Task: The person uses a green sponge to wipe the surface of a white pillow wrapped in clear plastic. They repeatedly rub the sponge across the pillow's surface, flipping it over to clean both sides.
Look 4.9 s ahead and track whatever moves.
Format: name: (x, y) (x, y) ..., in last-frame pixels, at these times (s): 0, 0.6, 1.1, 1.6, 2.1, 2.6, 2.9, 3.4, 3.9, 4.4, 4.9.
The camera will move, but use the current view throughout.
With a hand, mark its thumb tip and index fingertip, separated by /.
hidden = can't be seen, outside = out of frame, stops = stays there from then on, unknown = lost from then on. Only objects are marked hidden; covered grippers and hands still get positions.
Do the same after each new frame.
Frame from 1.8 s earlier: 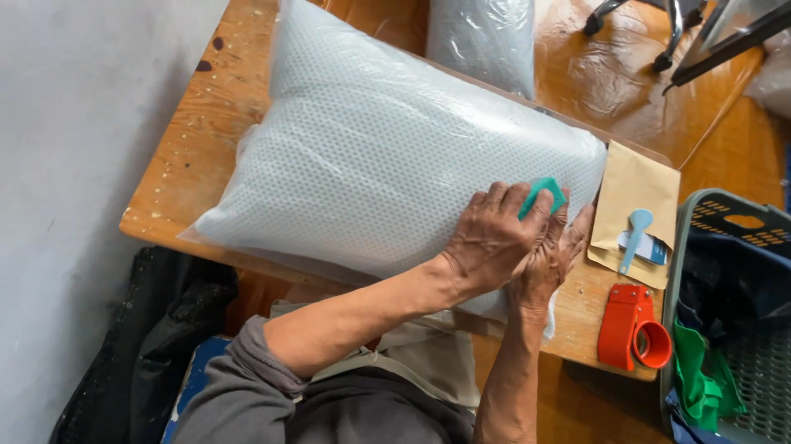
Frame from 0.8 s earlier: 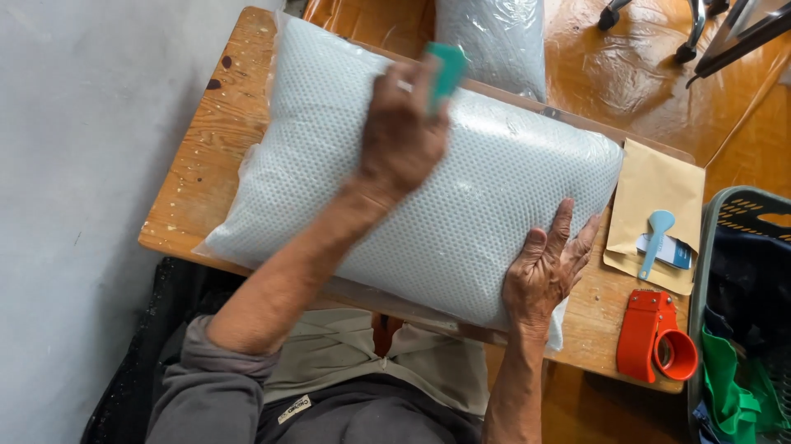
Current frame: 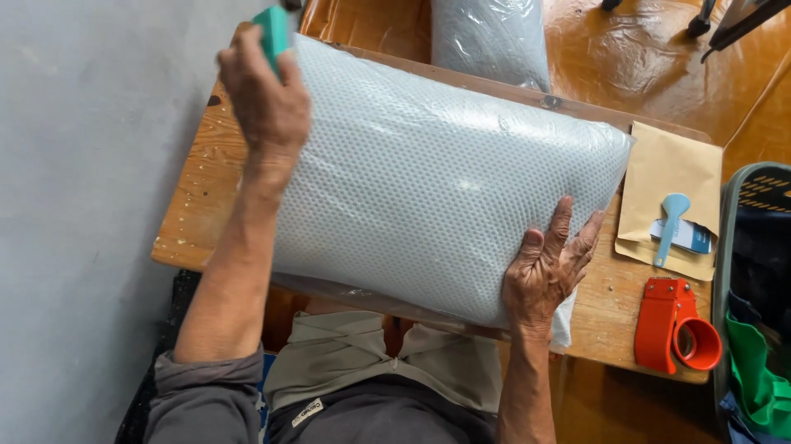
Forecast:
green sponge brush: (273, 37) (258, 31) (553, 108) (263, 12) (242, 150) (217, 292) (204, 233) (246, 153) (194, 221) (193, 176) (270, 271)
white plastic-wrapped pillow: (426, 191) (421, 189) (410, 182) (415, 188) (407, 187) (407, 190) (401, 185) (387, 188) (413, 212) (418, 207) (396, 218)
left hand: (291, 60)/(272, 39) (264, 56)/(258, 35) (547, 138)/(548, 108) (267, 21)/(254, 22) (242, 172)/(243, 137) (203, 313)/(210, 278) (205, 256)/(191, 219) (248, 174)/(236, 143) (211, 238)/(183, 220) (192, 175)/(180, 164) (306, 258)/(289, 244)
right hand: (536, 233)/(568, 200) (535, 234)/(566, 201) (538, 236)/(570, 203) (534, 237)/(566, 204) (539, 225)/(565, 194) (538, 222)/(562, 192) (538, 225)/(561, 194) (548, 185)/(564, 152) (472, 128)/(486, 88) (451, 140)/(468, 104) (444, 163)/(478, 108)

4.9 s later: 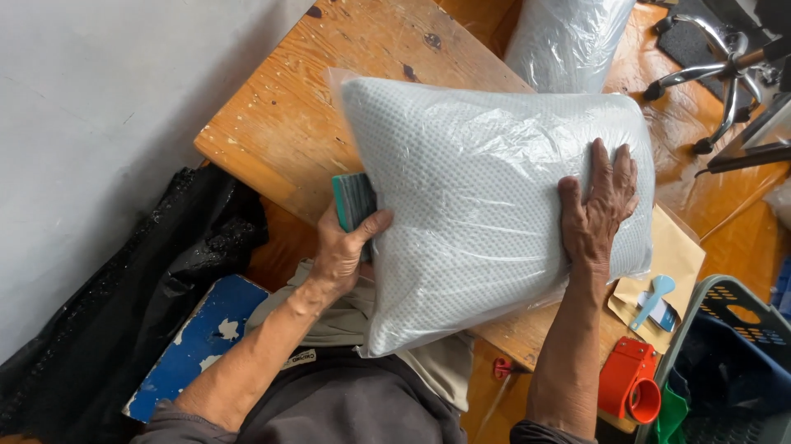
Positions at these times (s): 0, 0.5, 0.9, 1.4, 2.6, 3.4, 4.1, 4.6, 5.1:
green sponge brush: (353, 210) (393, 186) (353, 169) (404, 326) (412, 152) (367, 65) (396, 171) (375, 323) (340, 344)
white plastic-wrapped pillow: (494, 207) (515, 189) (507, 180) (507, 183) (536, 176) (516, 177) stops
left hand: (400, 212)/(378, 191) (454, 204)/(431, 174) (372, 175)/(368, 171) (399, 350)/(410, 297) (409, 159)/(401, 120) (345, 44)/(341, 51) (353, 110)/(348, 141) (373, 158)/(364, 178) (302, 239)/(379, 293)
right hand: (562, 177)/(599, 140) (601, 144)/(621, 119) (572, 142)/(606, 121) (574, 148)/(606, 124) (484, 195)/(546, 114) (384, 62)/(382, 78) (405, 202)/(402, 152) (393, 350)/(375, 307) (348, 372)/(349, 325)

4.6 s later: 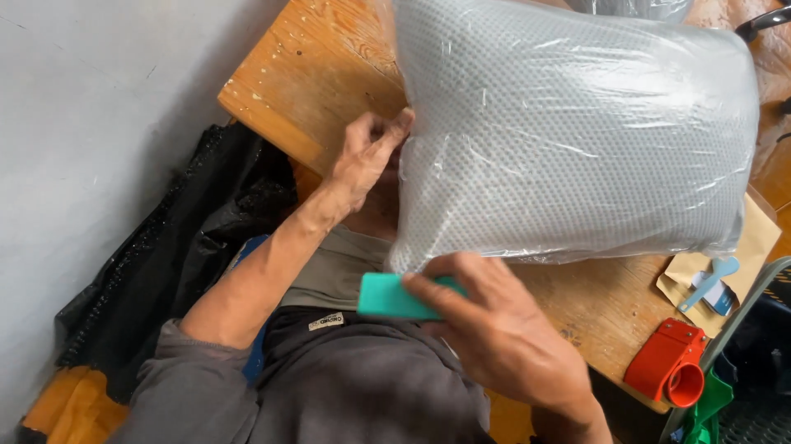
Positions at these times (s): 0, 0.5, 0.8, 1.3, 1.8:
green sponge brush: (405, 297) (368, 313) (453, 256) (613, 249) outside
white plastic-wrapped pillow: (569, 133) (569, 133) (584, 146) (583, 145) (526, 127)
left hand: (409, 115)/(397, 138) (330, 203)/(410, 262) (342, 203)/(414, 255) (401, 212)/(397, 209) (332, 122)/(329, 126)
right hand: (424, 326)/(407, 281) (376, 340)/(378, 296) (439, 274)/(478, 243) (587, 249)/(648, 254) (772, 284)/outside

